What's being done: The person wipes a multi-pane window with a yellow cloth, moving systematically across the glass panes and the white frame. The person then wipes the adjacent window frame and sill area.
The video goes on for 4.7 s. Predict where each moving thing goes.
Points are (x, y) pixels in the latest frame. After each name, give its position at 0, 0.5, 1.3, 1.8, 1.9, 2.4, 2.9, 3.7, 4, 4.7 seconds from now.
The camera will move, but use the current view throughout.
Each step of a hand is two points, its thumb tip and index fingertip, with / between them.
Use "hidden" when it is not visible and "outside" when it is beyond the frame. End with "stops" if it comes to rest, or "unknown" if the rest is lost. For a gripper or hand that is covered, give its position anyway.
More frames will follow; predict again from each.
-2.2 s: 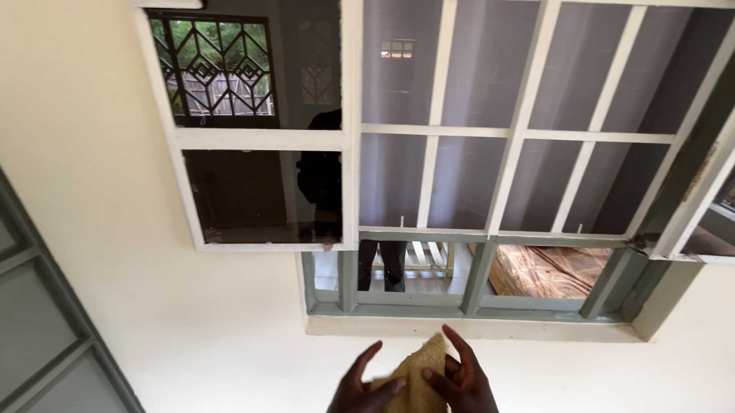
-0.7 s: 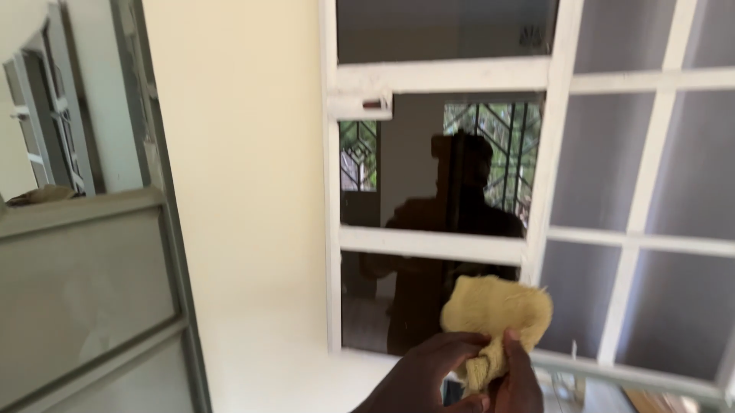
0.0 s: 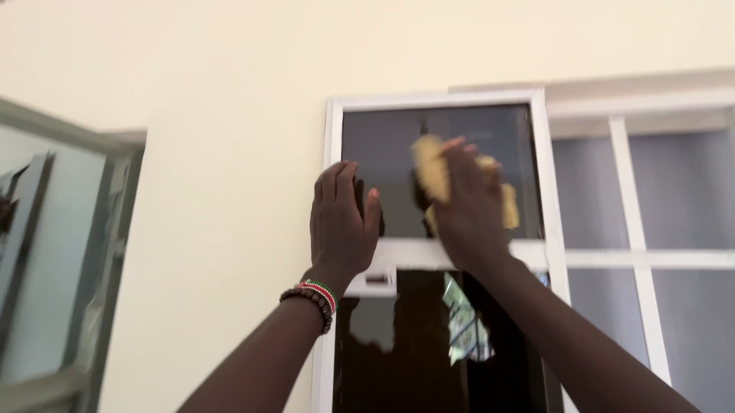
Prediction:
yellow cloth: (465, 184) (478, 184) (401, 148) (413, 155) (409, 184) (417, 189) (410, 187) (418, 146) (418, 143) (427, 155)
left hand: (374, 193)/(360, 170) (372, 197)/(345, 166) (374, 197)/(348, 163) (376, 198)/(343, 162) (376, 198)/(340, 161) (387, 205)/(348, 162) (379, 197)/(345, 161) stops
right hand: (436, 187)/(447, 152) (445, 195)/(446, 168) (361, 158)/(366, 150) (383, 173)/(387, 156) (375, 200)/(372, 187) (384, 203)/(382, 200) (379, 199)/(380, 199) (390, 136)/(394, 141) (384, 141)/(387, 132) (385, 156)/(377, 141)

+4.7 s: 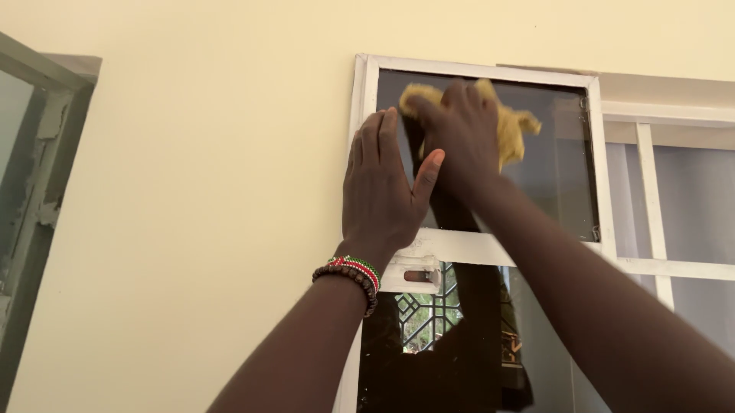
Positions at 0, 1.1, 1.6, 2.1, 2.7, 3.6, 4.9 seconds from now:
yellow cloth: (473, 124) (492, 128) (465, 128) (515, 131) (500, 132) (489, 191) (441, 99)
left hand: (435, 152)/(392, 110) (434, 149)/(394, 113) (437, 151)/(394, 112) (434, 152)/(391, 111) (449, 166)/(395, 119) (423, 160)/(383, 119) (443, 169)/(390, 111)
right hand: (418, 122)/(409, 104) (441, 108)/(439, 104) (419, 129)/(420, 113) (474, 129)/(473, 105) (459, 147)/(461, 133) (453, 195)/(430, 193) (399, 99)/(393, 77)

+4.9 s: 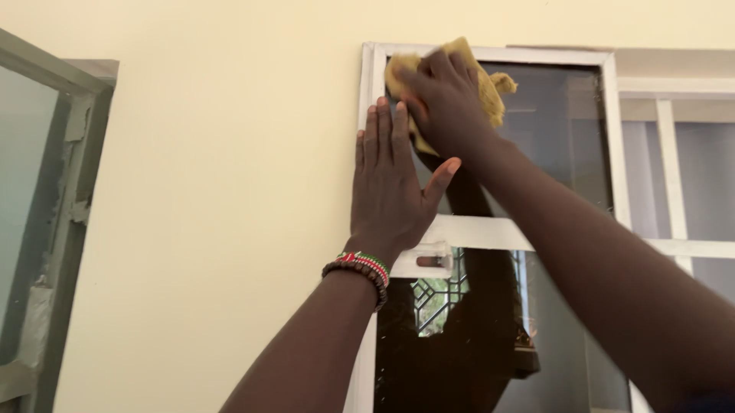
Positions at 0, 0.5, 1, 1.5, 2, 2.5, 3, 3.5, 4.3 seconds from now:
yellow cloth: (452, 92) (500, 128) (561, 114) (561, 137) (482, 199) (497, 214) (536, 255) (531, 286) (439, 364)
left hand: (455, 165)/(402, 107) (456, 168)/(407, 110) (464, 174)/(410, 114) (446, 166)/(410, 113) (420, 168)/(405, 112) (426, 161)/(400, 119) (427, 162)/(402, 123) (428, 166)/(403, 128) (433, 175)/(400, 138)
right hand: (410, 93)/(404, 71) (461, 133)/(468, 102) (526, 98)/(536, 87) (514, 124)/(510, 107) (437, 208)/(439, 196) (470, 224)/(456, 218) (503, 252)/(495, 227) (480, 280)/(478, 266) (392, 363)/(397, 341)

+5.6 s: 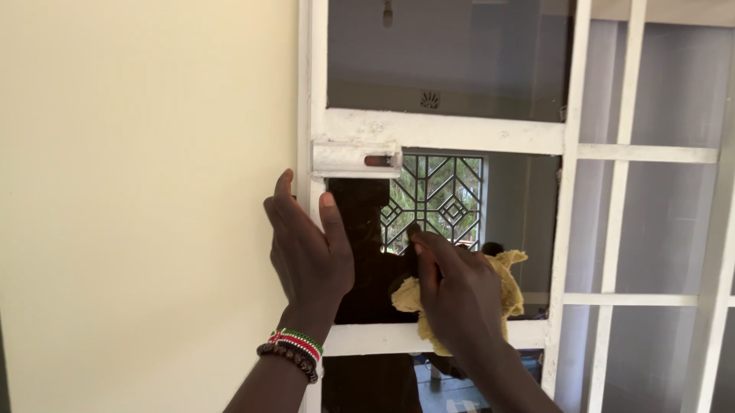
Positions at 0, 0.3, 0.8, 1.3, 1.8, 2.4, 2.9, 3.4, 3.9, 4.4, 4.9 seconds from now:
left hand: (324, 198)/(289, 173) (324, 195)/(295, 173) (322, 197)/(294, 175) (358, 216)/(355, 207) (363, 220)/(367, 227) (359, 224)/(366, 230) (355, 221)/(357, 230) (356, 219)/(357, 228) (355, 219)/(357, 232) (367, 218)/(370, 227) (360, 222)/(360, 230)
right hand: (421, 249)/(412, 234) (430, 252)/(416, 235) (431, 256)/(419, 238) (420, 272)/(426, 283) (419, 276)/(426, 287) stops

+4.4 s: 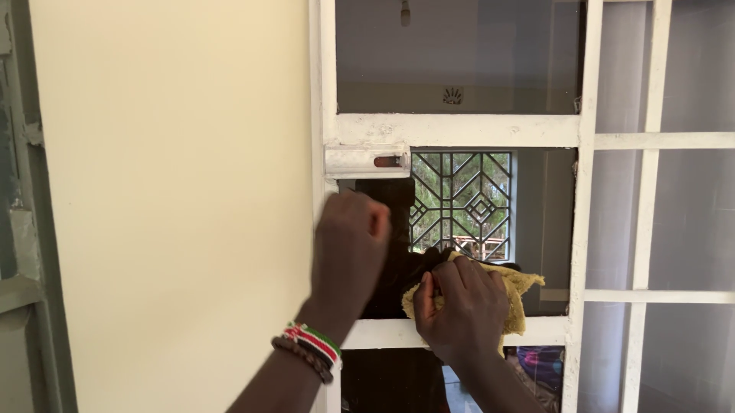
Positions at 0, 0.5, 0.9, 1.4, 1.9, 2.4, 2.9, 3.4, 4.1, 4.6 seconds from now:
left hand: (379, 217)/(381, 225) (373, 220)/(372, 228) (356, 224)/(354, 234) (348, 222)/(350, 234) (351, 223)/(353, 235) (352, 225)/(353, 233) (349, 224)/(353, 231) (349, 225)/(353, 234) (364, 218)/(368, 227) (366, 223)/(367, 230)

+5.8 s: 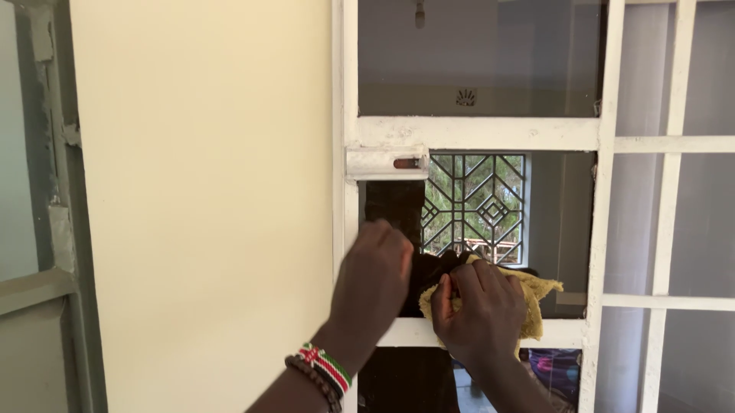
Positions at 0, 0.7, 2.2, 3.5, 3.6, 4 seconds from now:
yellow cloth: (490, 299) (488, 301) (445, 267) (409, 253) (406, 233) (511, 220)
left hand: (404, 245)/(403, 252) (422, 244)/(419, 254) (335, 207)/(332, 221) stops
right hand: (447, 278)/(456, 289) (439, 282)/(456, 294) (399, 268)/(408, 265) (360, 243)/(366, 246) (356, 213)/(366, 216) (457, 199)/(487, 197)

